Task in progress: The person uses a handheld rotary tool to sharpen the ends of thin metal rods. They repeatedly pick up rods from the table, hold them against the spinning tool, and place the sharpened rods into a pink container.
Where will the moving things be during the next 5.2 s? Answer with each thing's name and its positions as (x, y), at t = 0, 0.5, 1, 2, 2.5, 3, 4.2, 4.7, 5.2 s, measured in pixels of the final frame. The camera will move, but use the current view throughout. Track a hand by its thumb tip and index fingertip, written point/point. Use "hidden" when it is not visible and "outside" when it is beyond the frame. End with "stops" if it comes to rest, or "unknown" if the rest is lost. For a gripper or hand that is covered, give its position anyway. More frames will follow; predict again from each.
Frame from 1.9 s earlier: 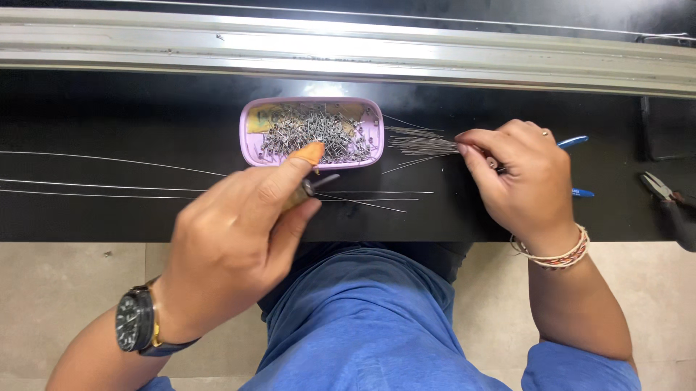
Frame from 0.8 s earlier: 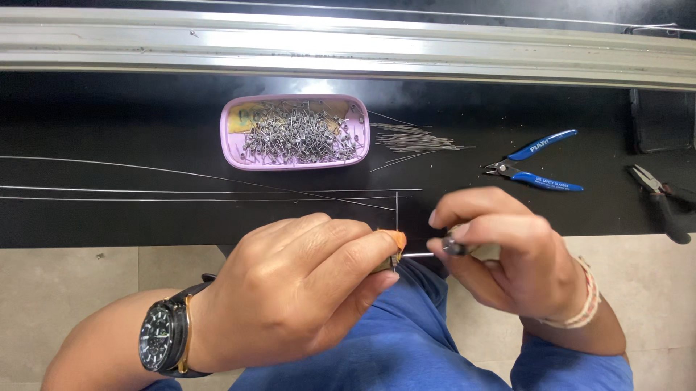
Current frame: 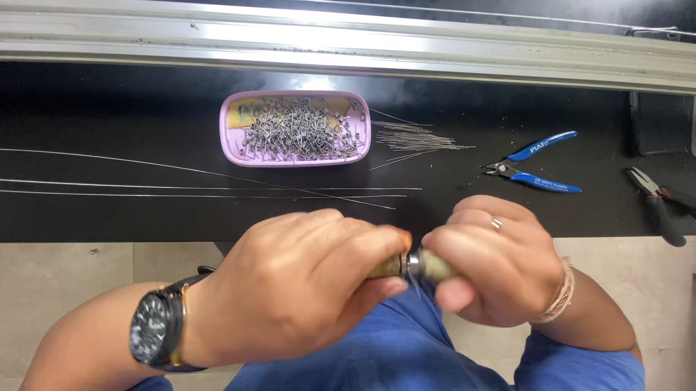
wooden-handled tool with thin steel pin: (384, 266) (374, 231) (375, 225) (256, 170) (270, 195) (370, 264) (379, 239) (377, 235) (379, 227)
short yellowish winding tool with metal collar: (435, 266) (422, 237) (423, 231) (474, 152) (491, 162) (485, 178) (434, 245) (433, 240) (431, 233)
short thin metal rod: (415, 283) (399, 248) (401, 236) hidden hidden hidden hidden hidden hidden
short thin metal rod: hidden hidden hidden hidden (427, 144) (411, 239) (397, 212) (402, 213) (411, 231)
left hand: (399, 285)/(399, 243) (381, 245)/(383, 234) (390, 230)/(384, 220) (271, 160)/(300, 145) (290, 196)/(291, 144) (390, 291)/(402, 239) (395, 255)/(399, 240) (396, 244)/(397, 231) (405, 230)/(398, 222)
right hand: (447, 305)/(433, 243) (440, 260)/(417, 254) (438, 251)/(422, 233) (446, 157)/(450, 133) (457, 138)/(452, 142) (443, 184)/(424, 203) (458, 240)/(456, 271) (456, 255)/(415, 223) (468, 233)/(421, 235)

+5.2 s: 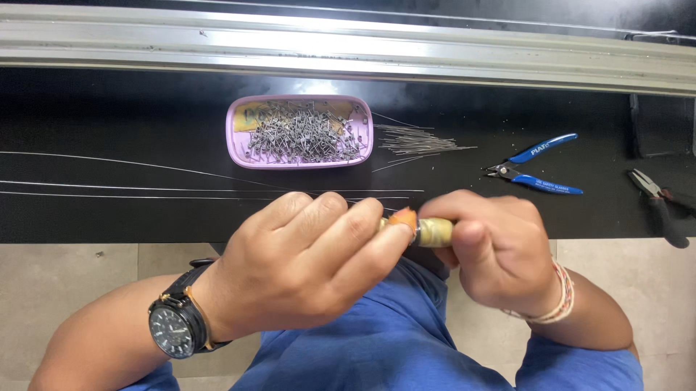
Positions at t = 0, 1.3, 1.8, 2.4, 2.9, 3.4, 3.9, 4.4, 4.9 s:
wooden-handled tool with thin steel pin: (383, 226) (278, 187) (377, 266) (382, 256) (373, 264) (372, 232) (373, 224) (375, 225) (281, 186)
short yellowish winding tool with metal collar: (434, 232) (482, 166) (496, 194) (452, 251) (429, 261) (424, 242) (422, 229) (431, 232) (470, 155)
short thin metal rod: hidden (425, 146) (416, 243) (397, 220) (397, 260) (397, 242) (399, 234) (402, 232) hidden
left hand: (408, 228)/(401, 221) (291, 188)/(296, 145) (396, 293)/(415, 236) (389, 268)/(396, 236) (389, 281)/(393, 245) (382, 245)/(384, 226) (387, 227)/(384, 216) (389, 230)/(385, 219) (303, 183)/(323, 180)
right hand: (470, 231)/(423, 234) (456, 144)/(450, 147) (463, 201)/(428, 212) (449, 261)/(449, 228) (428, 263)/(429, 261) (441, 269)/(419, 262) (430, 243)/(420, 237) (450, 250)/(417, 216) (449, 157)/(450, 137)

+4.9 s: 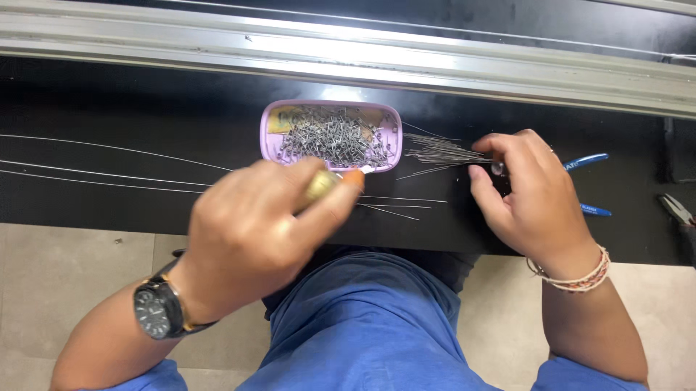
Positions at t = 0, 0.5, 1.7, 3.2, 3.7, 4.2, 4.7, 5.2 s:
wooden-handled tool with thin steel pin: (316, 188) (314, 210) (424, 271) (410, 233) (411, 231) (355, 211) (374, 238) (394, 266)
short yellowish winding tool with metal collar: (499, 168) (520, 176) (484, 250) (450, 248) (455, 243) (479, 192) (499, 171) (529, 206)
short thin metal rod: hidden (456, 156) (440, 231) (436, 244) (434, 245) (391, 208) hidden hidden
short thin metal rod: hidden hidden hidden hidden hidden hidden (448, 158) (440, 247)
left hand: (338, 187)/(357, 184) (341, 221)/(341, 167) (428, 284)/(437, 249) (419, 240)/(428, 229) (426, 234)/(421, 227) (380, 210)/(378, 208) (306, 169)/(321, 130) (416, 293)/(430, 234)
right hand: (477, 169)/(479, 149) (487, 152)/(483, 154) (476, 262)/(495, 244) (457, 271)/(447, 264) (467, 261)/(449, 260) (488, 206)/(496, 191) (478, 158)/(473, 159) (485, 214)/(458, 218)

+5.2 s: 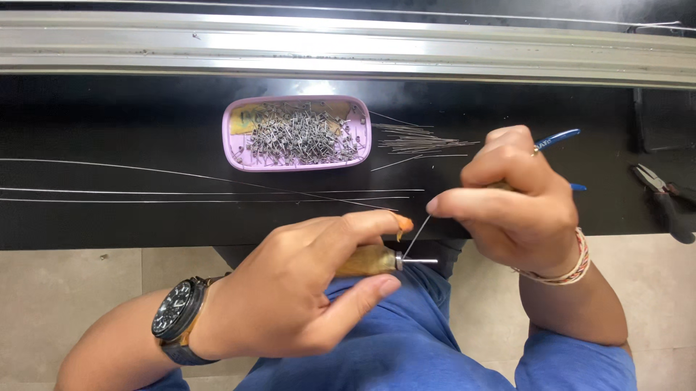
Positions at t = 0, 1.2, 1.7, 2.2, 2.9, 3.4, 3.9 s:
wooden-handled tool with thin steel pin: (368, 261) (380, 267) (371, 235) (376, 232) (377, 234) (281, 179) (217, 176)
short yellowish winding tool with metal collar: (499, 188) (436, 263) (422, 249) (430, 242) (434, 238) (472, 161) (493, 165)
short thin metal rod: (415, 237) (406, 241) (391, 219) (403, 240) (403, 238) hidden hidden
left hand: (392, 286)/(402, 225) (392, 284)/(397, 246) (390, 239)/(392, 234) (384, 239)/(390, 224) (396, 233)/(384, 236) (295, 185)/(288, 169) (251, 160)/(264, 119)
right hand: (457, 200)/(432, 206) (432, 271)/(437, 285) (444, 284)/(422, 268) (436, 263)/(420, 265) (463, 256)/(424, 231) (444, 163)/(445, 143) (462, 140)/(458, 144)

